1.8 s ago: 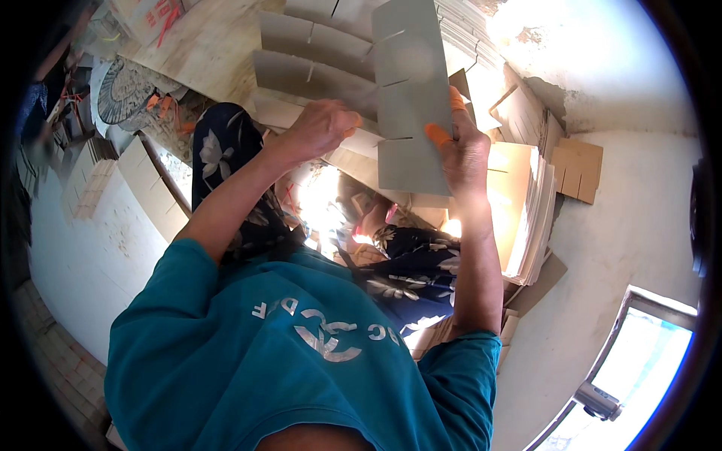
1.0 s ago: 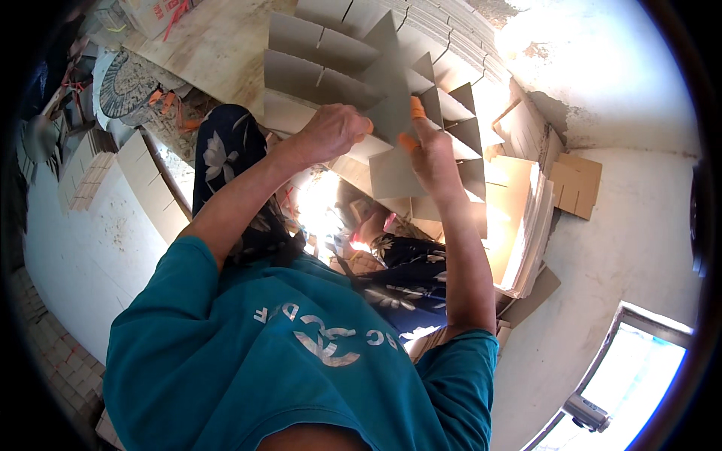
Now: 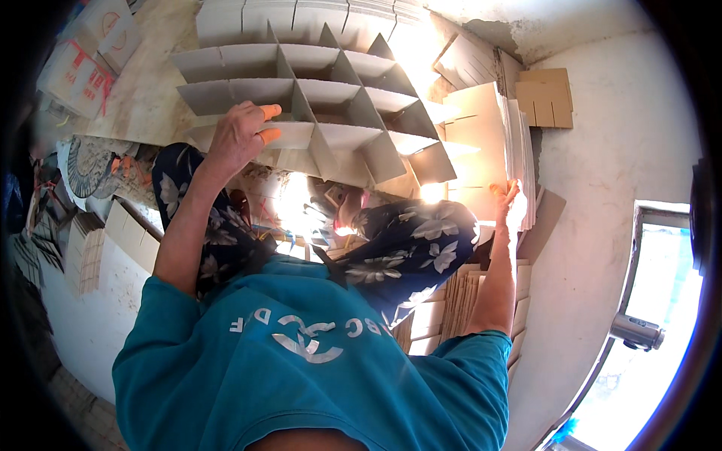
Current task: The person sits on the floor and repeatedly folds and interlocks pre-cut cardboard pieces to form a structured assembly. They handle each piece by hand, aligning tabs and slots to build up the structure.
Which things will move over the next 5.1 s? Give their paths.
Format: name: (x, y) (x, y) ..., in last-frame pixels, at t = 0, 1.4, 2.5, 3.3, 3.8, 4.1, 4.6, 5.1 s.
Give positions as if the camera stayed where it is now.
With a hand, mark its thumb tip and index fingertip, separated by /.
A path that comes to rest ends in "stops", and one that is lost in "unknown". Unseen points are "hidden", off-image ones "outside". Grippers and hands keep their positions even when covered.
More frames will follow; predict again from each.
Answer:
cardboard divider grid: (318, 107) (232, 96) (284, 75) (281, 91) (281, 103) (277, 98) (372, 124) (511, 286)
short slotted cardboard strip: (302, 107) (302, 107) (302, 107) (300, 90) hidden hidden hidden hidden
short slotted cardboard strip: (475, 152) (141, 95) (159, 84) (182, 90) hidden hidden hidden hidden
left hand: (272, 132)/(275, 112) (242, 128)/(244, 126) (252, 122)/(255, 120) (255, 127)/(254, 110) (263, 113)/(267, 79) (262, 101)/(272, 79) (261, 105)/(274, 86) (315, 131)/(330, 107)
right hand: (497, 179)/(508, 180) (287, 85)/(280, 52) (266, 107)/(265, 87) (310, 75)/(327, 46) (326, 96)/(340, 63) (322, 112)/(317, 88) (309, 129)/(308, 89) (501, 360)/(519, 344)

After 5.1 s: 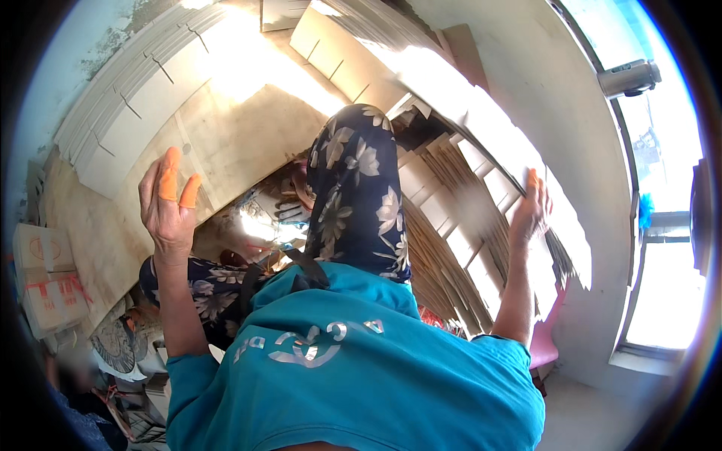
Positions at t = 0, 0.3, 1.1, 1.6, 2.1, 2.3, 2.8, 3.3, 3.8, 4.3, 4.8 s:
cardboard divider grid: (479, 130) (531, 202) hidden hidden hidden hidden hidden hidden hidden hidden hidden
short slotted cardboard strip: (342, 62) (342, 62) (343, 60) (345, 58) outside outside (231, 6) (221, 18) (217, 29) (213, 25) (208, 19)
long slotted cardboard strip: hidden hidden (153, 113) (153, 113) (158, 106) (157, 110) (164, 115) (169, 128) (171, 133) (202, 128) (202, 126)
left hand: (191, 173)/(172, 154) (200, 181)/(187, 160) (183, 142)/(175, 128) (170, 91)/(158, 74) (171, 73)/(170, 60) (172, 72)/(171, 64) (192, 81)/(194, 75) (209, 88)/(203, 90) (212, 91)/(208, 84) (182, 68)/(171, 50) (175, 71)/(175, 64)
right hand: (530, 199)/(533, 172) (510, 202)/(516, 183) (388, 79)/(394, 66) (396, 61)/(406, 61) (342, 11)/(350, 6) (278, 14)/outside (265, 30)/(263, 8) (252, 41)/(246, 15) (256, 59)/(241, 31) (247, 63)/(243, 27) (235, 59)/(240, 22)

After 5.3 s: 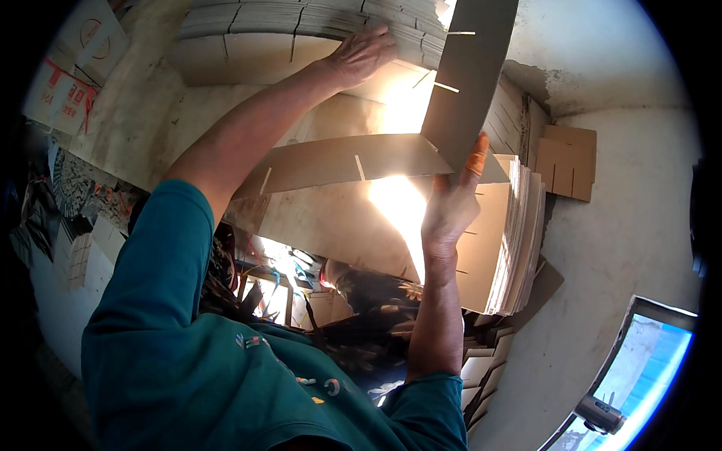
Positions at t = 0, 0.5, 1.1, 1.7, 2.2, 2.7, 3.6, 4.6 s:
short slotted cardboard strip: (467, 86) (470, 89) (453, 112) (456, 106) (456, 105) (451, 119) (400, 160) (400, 160)
long slotted cardboard strip: (341, 160) (342, 163) (342, 168) (345, 178) (340, 181) (342, 187) (307, 226) (281, 209)
long slotted cardboard strip: (314, 59) (312, 69) (331, 87) (364, 130) (357, 129) (354, 136) (278, 174) (278, 174)
long slotted cardboard strip: hidden hidden (315, 51) (315, 51) (316, 51) (332, 58) (310, 121) (279, 113)
short slotted cardboard strip: (484, 233) (484, 233) (484, 233) (484, 233) (484, 233) (484, 233) (478, 238) (468, 217)
left hand: (378, 61)/(382, 57) (379, 71)/(388, 69) (408, 99)/(414, 90) (375, 59)/(389, 45) (385, 54)/(396, 47) (401, 59)/(413, 53) (316, 132)/(321, 107) (295, 217)/(297, 205)
right hand: (444, 163)/(486, 135) (445, 169)/(488, 139) (438, 177)/(469, 144) (434, 181)/(467, 156) (437, 183)/(468, 158) (432, 195)/(463, 164) (492, 258)/(514, 245) (482, 263)/(525, 227)

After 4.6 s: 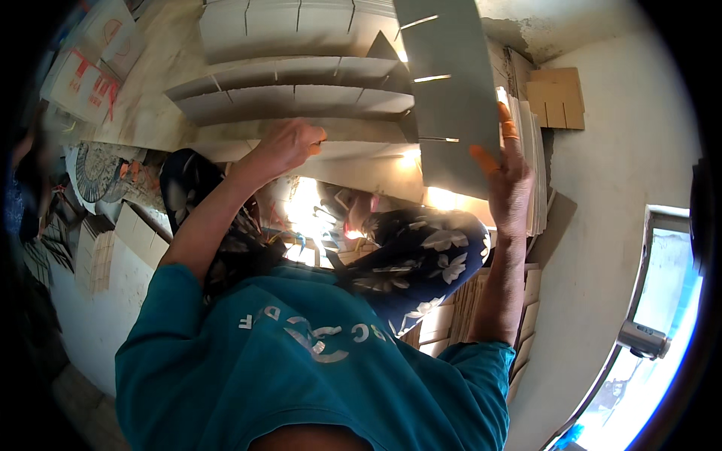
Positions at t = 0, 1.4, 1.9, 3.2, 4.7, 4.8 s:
long slotted cardboard strip: (299, 103) (299, 103) (299, 103) (298, 95) (296, 86) (296, 86)
long slotted cardboard strip: (299, 71) (299, 71) (289, 69) (289, 57) stops
short slotted cardboard strip: (453, 96) (395, 89) (389, 83) (370, 87) (363, 82) (363, 82)
left hand: (316, 151)/(316, 140) (327, 140)/(327, 130) (305, 58)/(308, 53) (321, 90)/(320, 80) (309, 54)/(311, 42) (310, 54)/(313, 41)
right hand: (482, 148)/(507, 108) (432, 136)/(438, 92) (435, 140)/(436, 99) (401, 140)/(399, 86) (394, 125)/(409, 86) (394, 129)/(408, 87)

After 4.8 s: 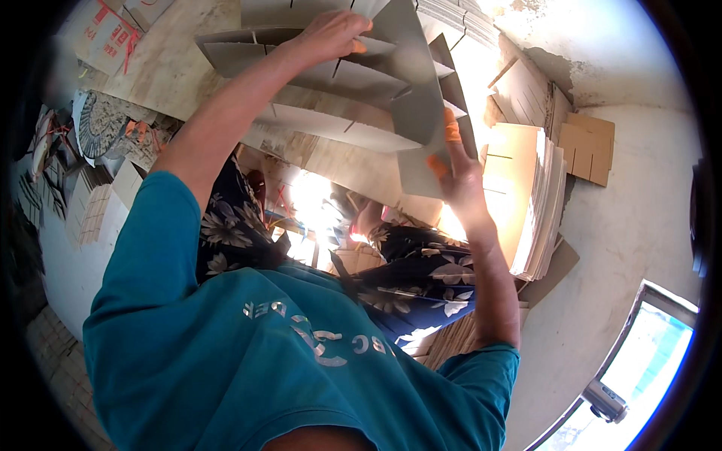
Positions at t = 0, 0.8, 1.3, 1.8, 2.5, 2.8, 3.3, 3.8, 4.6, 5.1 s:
long slotted cardboard strip: (341, 127) (341, 127) (341, 127) (341, 127) (324, 138) (328, 135) (328, 133) (328, 130) (335, 130) (337, 135)
long slotted cardboard strip: (336, 77) (336, 93) (333, 80) (333, 80) (333, 80) (333, 80) (333, 80) (333, 80) (333, 80) (345, 87)
long slotted cardboard strip: (333, 45) (300, 40) (300, 40) (300, 40) (300, 40) (300, 40) (300, 40) (300, 40) (300, 40) (343, 50)
short slotted cardboard strip: (415, 96) (407, 117) (409, 125) (409, 125) (409, 125) (409, 125) (409, 125) (409, 125) (409, 125) (407, 113)
short slotted cardboard strip: (510, 187) (510, 187) (510, 187) (525, 193) (375, 86) (381, 82) (375, 79) (358, 77) (336, 82) (345, 109)
left hand: (359, 45)/(365, 31) (352, 87)/(363, 78) (338, 81)/(351, 55) (305, 118)/(312, 89) (316, 137)/(323, 127) (317, 127)/(320, 120) (320, 125)/(320, 120) (321, 124)/(325, 121) (328, 122)/(332, 118) (319, 129)/(325, 118)
right hand: (433, 152)/(457, 110) (426, 173)/(431, 123) (531, 203)/(545, 191) (527, 221)/(541, 224) (429, 123)/(452, 78) (434, 129)/(455, 68) (424, 123)/(444, 69) (414, 109)/(421, 56) (364, 132)/(369, 73) (432, 140)/(442, 118)

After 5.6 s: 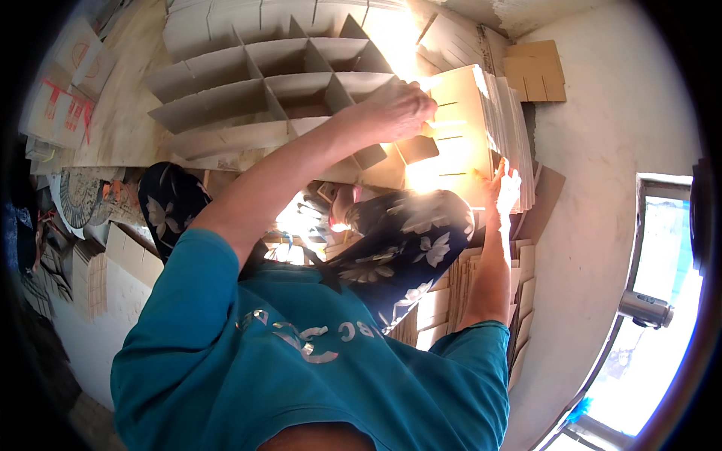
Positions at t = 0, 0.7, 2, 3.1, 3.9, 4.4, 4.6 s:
short slotted cardboard strip: (381, 70) (379, 87) (344, 93) (344, 93) (342, 58) hidden hidden
long slotted cardboard strip: (282, 134) (277, 142) (227, 156) (226, 133) (278, 130) hidden hidden
long slotted cardboard strip: (274, 96) (264, 102) (153, 134) (153, 134) (239, 93) hidden hidden
long slotted cardboard strip: (265, 59) (255, 63) (155, 87) (155, 87) (242, 59) hidden hidden
short slotted cardboard strip: (334, 92) (322, 99) hidden (263, 63) (319, 93) hidden hidden
short slotted cardboard strip: (269, 99) (255, 101) hidden (275, 142) (285, 109) hidden hidden
short slotted cardboard strip: (460, 133) (467, 125) (96, 159) (124, 144) (207, 132) hidden hidden
cardboard divider grid: hidden hidden hidden hidden (274, 101) (323, 110) (401, 172)
left hand: (424, 127)/(412, 117) (433, 124)/(434, 121) (204, 147)/(202, 142) (210, 132)/(209, 135) (234, 124)/(235, 69) (225, 97)/(227, 82) (294, 136)/(306, 107)
right hand: (481, 172)/(504, 162) (485, 164)/(504, 160) (249, 111)/(236, 58) (231, 108)/(216, 80) (335, 60)/(365, 34) (295, 110)/(294, 95) (356, 176)/(343, 119)

